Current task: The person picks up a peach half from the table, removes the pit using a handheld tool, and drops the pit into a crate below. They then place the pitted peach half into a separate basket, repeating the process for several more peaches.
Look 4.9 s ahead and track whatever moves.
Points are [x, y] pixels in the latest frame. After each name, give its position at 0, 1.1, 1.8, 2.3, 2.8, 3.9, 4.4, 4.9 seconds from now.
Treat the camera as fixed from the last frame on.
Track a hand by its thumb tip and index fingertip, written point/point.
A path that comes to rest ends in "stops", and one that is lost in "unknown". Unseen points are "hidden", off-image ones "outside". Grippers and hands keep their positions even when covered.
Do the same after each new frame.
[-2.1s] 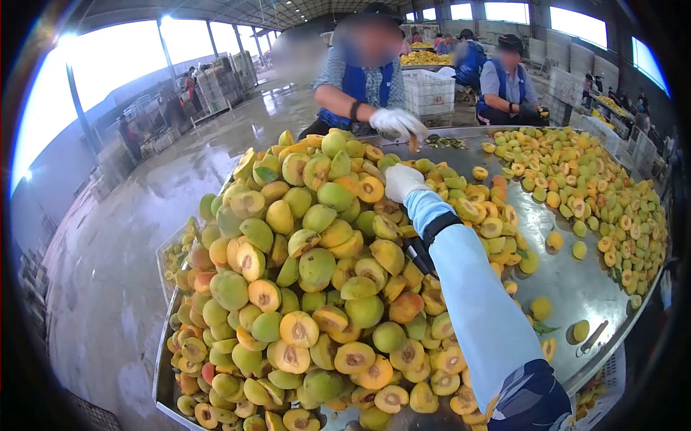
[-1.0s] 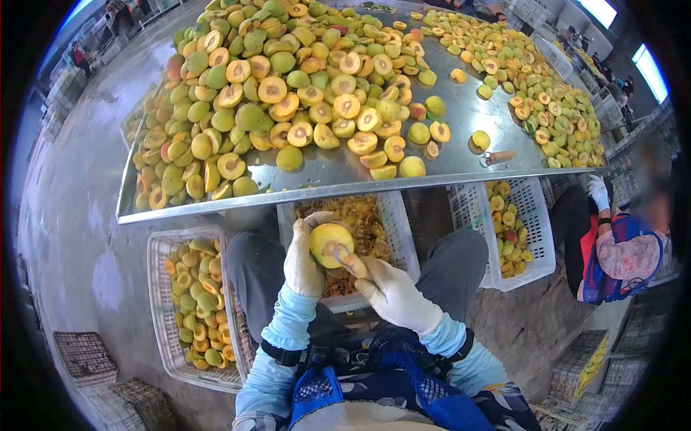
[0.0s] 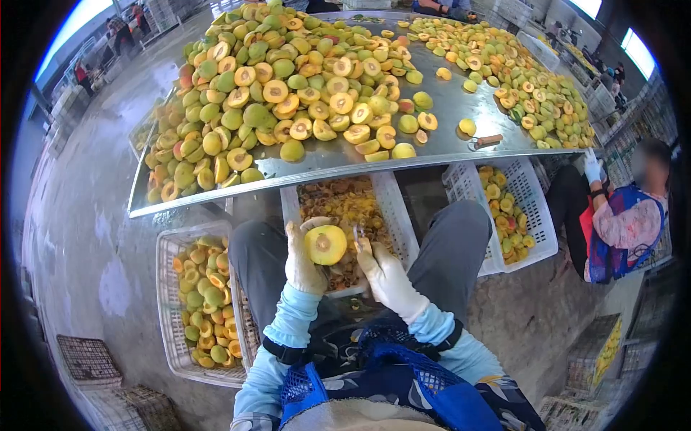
pitting tool with light wooden handle: [362, 244] [344, 269] [349, 232] [344, 239] [340, 248] [354, 202] [411, 60] [365, 236]
peach half: [325, 245] [334, 255] [343, 215] [343, 222] [342, 234] hidden hidden hidden
peach half: [292, 151] [292, 151] [292, 151] [292, 151] [292, 151] [296, 147] [274, 183] [311, 203]
left hand: [287, 223]/[325, 220] [318, 240]/[323, 234] [334, 202]/[339, 201] [338, 211]/[349, 213] [330, 218]/[341, 217] [304, 150]/[283, 144] [252, 171]/[272, 170] [276, 181]/[314, 178]
right hand: [354, 258]/[358, 256] [334, 272]/[342, 275] [343, 227]/[344, 248] [344, 228]/[343, 252] [344, 240]/[343, 261] [352, 201]/[352, 203] [404, 62]/[397, 80] [365, 243]/[366, 231]

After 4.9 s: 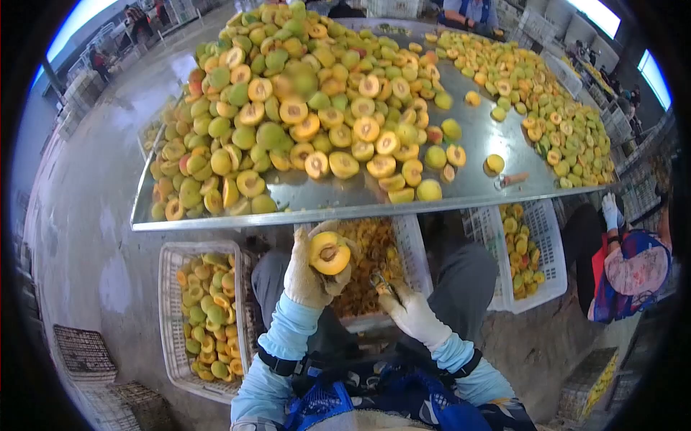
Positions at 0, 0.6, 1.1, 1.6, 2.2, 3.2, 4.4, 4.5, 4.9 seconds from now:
pitting tool with light wooden handle: [383, 288] [353, 283] [350, 290] [354, 300] [373, 284] [380, 261] [353, 294] [353, 283] [381, 282]
peach half: [329, 253] [334, 278] [344, 276] [357, 277] hidden hidden hidden hidden hidden
peach half: hidden hidden hidden hidden hidden [367, 248] [351, 267] [340, 265] hidden
left hand: [292, 229]/[335, 226] [313, 260]/[333, 252] [331, 257]/[336, 253] [350, 261]/[360, 260] [245, 183]/[231, 174] [338, 222]/[362, 220] [351, 264]/[357, 253] [330, 239]/[342, 236] [203, 235]/[205, 229]
right hand: [383, 296]/[385, 281] [347, 300]/[362, 294] [345, 301]/[351, 296] [350, 294]/[352, 312] [368, 284]/[375, 286] [373, 269]/[386, 267] [351, 279]/[354, 303] [349, 279]/[351, 304] [369, 291]/[375, 282]

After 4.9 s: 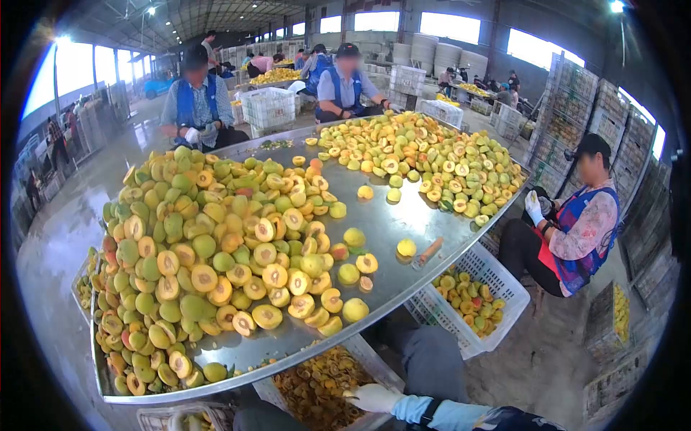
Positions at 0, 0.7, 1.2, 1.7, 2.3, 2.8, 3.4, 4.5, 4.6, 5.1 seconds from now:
pitting tool with light wooden handle: [351, 395] [368, 367] [347, 422] [329, 416] [312, 419] [319, 415] [324, 422] [346, 394] [349, 391] [342, 420]
peach half: [215, 372] [215, 372] [237, 353] [277, 407] [298, 412] [306, 399] [316, 403] hidden hidden hidden
peach half: hidden hidden [200, 375] [200, 375] [200, 375] [200, 375] [200, 375] [255, 381] [280, 390] [318, 422]
left hand: [177, 415]/[175, 408] [221, 375]/[192, 364] [248, 363]/[229, 347] [238, 404]/[270, 390] [276, 407]/[287, 398] [293, 393]/[300, 383] [294, 393]/[305, 389] [239, 376]/[249, 363] [262, 383]/[270, 369] [277, 407]/[308, 403]
right hand: [344, 408]/[345, 398] [363, 360]/[362, 377] outside/[350, 424] [336, 424]/[333, 418] [312, 430]/[322, 423] [312, 413]/[327, 430] [327, 413]/outside [344, 397]/[349, 394] [345, 394]/[348, 388] [343, 429]/[348, 423]

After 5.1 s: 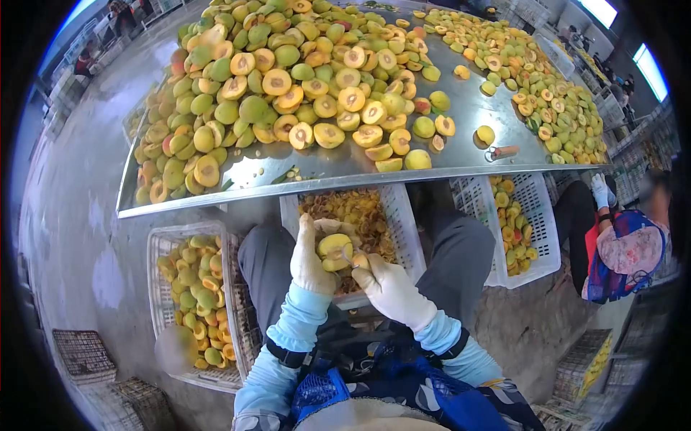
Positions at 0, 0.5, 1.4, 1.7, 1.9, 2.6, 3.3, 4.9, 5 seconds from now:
pitting tool with light wooden handle: [360, 262] [345, 257] [345, 266] [370, 262] [361, 242] [346, 235] [338, 243] [340, 248] [365, 261]
peach half: [335, 251] [336, 244] [340, 237] [197, 215] hidden hidden hidden hidden hidden
peach half: [206, 170] [206, 170] [206, 170] [206, 170] [206, 170] [302, 218] [320, 233] [296, 239] [224, 257]
left hand: [300, 218]/[335, 226] [314, 227]/[331, 226] [334, 215]/[349, 227] [212, 226]/[213, 223] [194, 183]/[174, 172] [262, 191]/[296, 186] [291, 214]/[308, 210] [279, 217]/[289, 216] [222, 237]/[224, 231]
right hand: [355, 273]/[363, 269] [342, 265]/[347, 269] [340, 247]/[338, 274] [364, 267]/[379, 266] [355, 249]/[366, 247] [350, 245]/[354, 236] [337, 254]/[347, 257] [350, 242]/[336, 269] [366, 261]/[368, 266]

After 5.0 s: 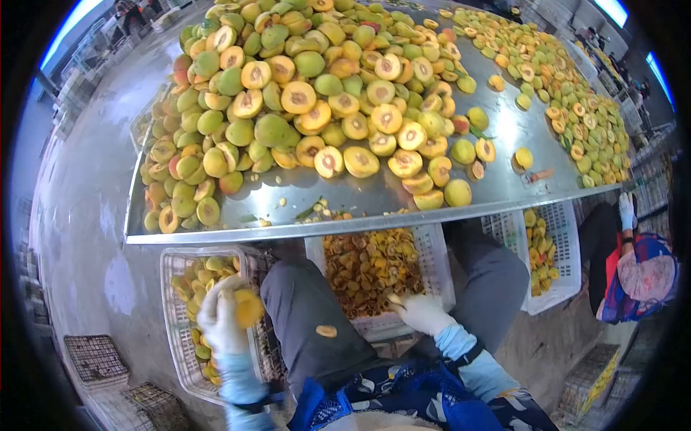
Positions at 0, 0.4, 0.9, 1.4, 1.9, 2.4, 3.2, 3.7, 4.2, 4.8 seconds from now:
pitting tool with light wooden handle: [395, 301] [381, 304] [372, 304] [350, 289] [356, 301] [360, 299] [372, 299] [362, 285] [393, 279] [500, 195]
peach half: hidden hidden [319, 278] [336, 287] [338, 297] [351, 287] [362, 278] [357, 269] [382, 263] [318, 234]
left hand: [246, 294]/[246, 285] [276, 150]/[265, 115] [270, 258]/[320, 248] [314, 285]/[334, 268] [307, 283]/[331, 268] [346, 266]/[350, 264] [360, 266]/[364, 262] [342, 258]/[347, 247] [361, 246]/[368, 235] [302, 208]/[314, 206]
right hand: [397, 302]/[398, 305] [377, 308]/[387, 305] [373, 315]/[375, 306] [345, 304]/[353, 291] [354, 317]/[368, 312] [357, 309]/[355, 316] [362, 295]/[366, 308] [362, 289]/[370, 291] [395, 284]/[388, 294] [530, 176]/[527, 168]

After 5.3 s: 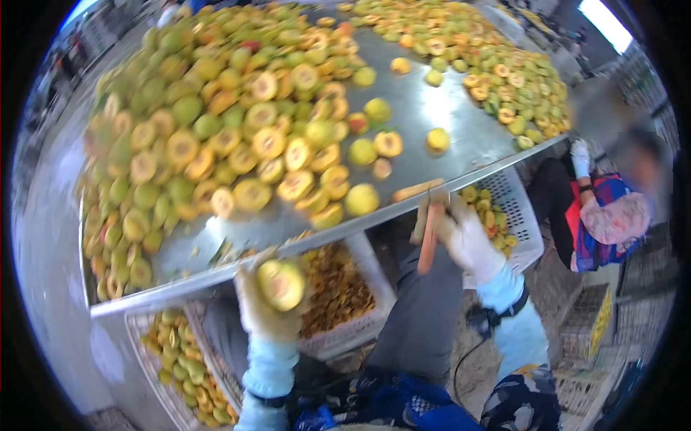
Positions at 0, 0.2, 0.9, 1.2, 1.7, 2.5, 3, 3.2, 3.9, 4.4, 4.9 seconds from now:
loop pitting tool with reddish handle: [429, 239] [368, 344] [303, 330] [303, 339] [298, 327] [299, 321] [314, 336] [310, 334] [326, 324] [308, 319] [338, 297]
peach half: [280, 284] [286, 309] [270, 339] [278, 335] [279, 318] [280, 313] [285, 316] [283, 315] [225, 325] hidden hidden
left hand: [238, 270]/[268, 254] [239, 297]/[273, 277] [235, 336]/[261, 314] [251, 320]/[268, 311] [258, 304]/[268, 297] [258, 299]/[272, 290] [276, 304]/[286, 295] [274, 307]/[282, 297] [209, 314]/[209, 303] [235, 292]/[271, 269] [217, 222]/[204, 195]
right hand: [431, 215]/[425, 212] [348, 329]/[342, 329] [292, 352]/[304, 345] [288, 356]/[297, 348] [285, 339]/[294, 350] [284, 331]/[296, 343] [287, 331]/[296, 349] [286, 328]/[293, 349] [308, 320]/[307, 328] [300, 312]/[303, 317] [340, 307]/[346, 306]

